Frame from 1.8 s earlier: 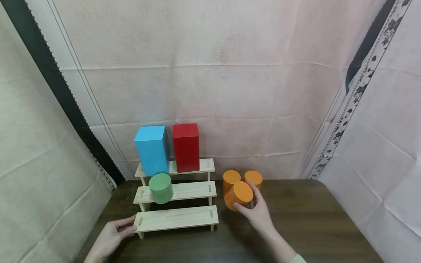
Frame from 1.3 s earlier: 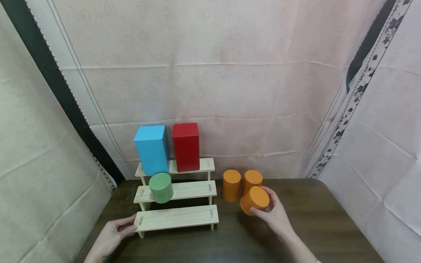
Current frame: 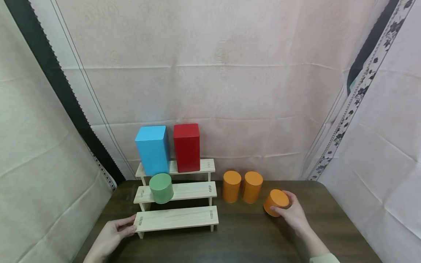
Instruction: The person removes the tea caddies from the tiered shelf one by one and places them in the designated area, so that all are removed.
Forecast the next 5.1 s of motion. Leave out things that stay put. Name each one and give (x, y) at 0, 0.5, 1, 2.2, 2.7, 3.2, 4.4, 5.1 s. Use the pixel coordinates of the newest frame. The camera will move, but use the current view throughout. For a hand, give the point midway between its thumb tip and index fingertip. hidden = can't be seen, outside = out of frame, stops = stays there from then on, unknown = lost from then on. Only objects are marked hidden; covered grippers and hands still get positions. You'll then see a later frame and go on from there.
short orange cylindrical tea caddy: (276, 202) (275, 198) (271, 196) stops
right hand: (276, 199) (275, 194) (271, 192) (271, 190) (271, 190) (271, 190) (256, 177) (192, 180)

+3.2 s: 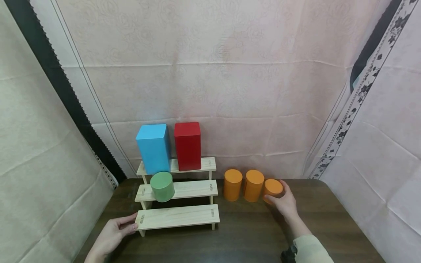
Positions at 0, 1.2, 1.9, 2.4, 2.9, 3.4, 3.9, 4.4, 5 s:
right hand: (273, 188) (258, 175) (192, 179) (170, 179) (162, 181) stops

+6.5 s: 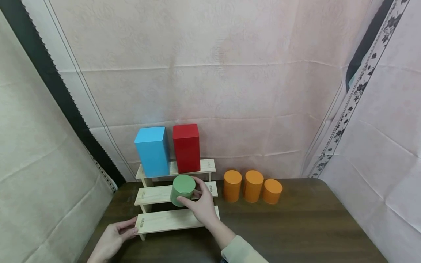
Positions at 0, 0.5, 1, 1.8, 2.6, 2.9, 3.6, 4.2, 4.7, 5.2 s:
green cylindrical tea caddy: (182, 190) (200, 191) (228, 194) (278, 205) (295, 199) (294, 196) (292, 194) stops
right hand: (183, 186) (201, 188) (230, 191) (280, 201) (299, 196) (296, 193) stops

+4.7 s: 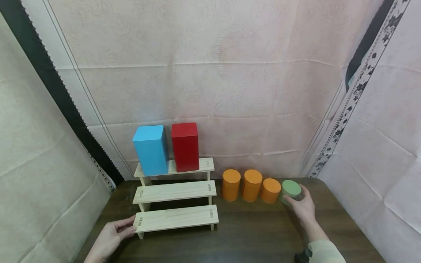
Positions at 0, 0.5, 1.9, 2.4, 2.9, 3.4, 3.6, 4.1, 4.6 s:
right hand: (292, 191) (292, 191) (275, 172) (236, 169) (204, 159) (196, 150) (193, 150) (188, 143) (185, 143)

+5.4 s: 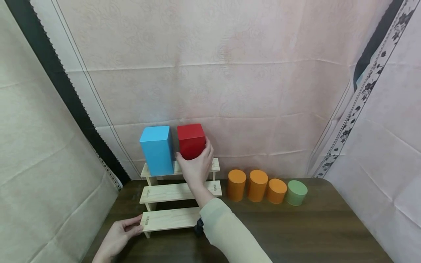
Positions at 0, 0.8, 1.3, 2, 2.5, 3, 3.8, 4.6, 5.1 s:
red rectangular tea caddy: (192, 148) (195, 149) (203, 153) (236, 176) (249, 190) (253, 198) (253, 203) stops
right hand: (191, 145) (193, 146) (203, 151) (237, 177) (250, 192) (255, 198) (254, 202) stops

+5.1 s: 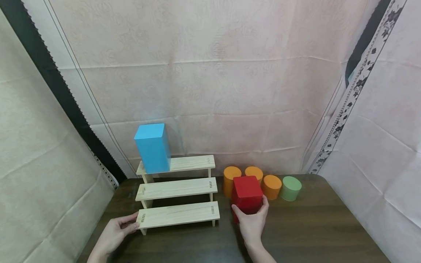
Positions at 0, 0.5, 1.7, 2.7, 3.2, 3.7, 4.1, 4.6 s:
right hand: (247, 199) (247, 199) (233, 186) (158, 155) (152, 153) (154, 150) stops

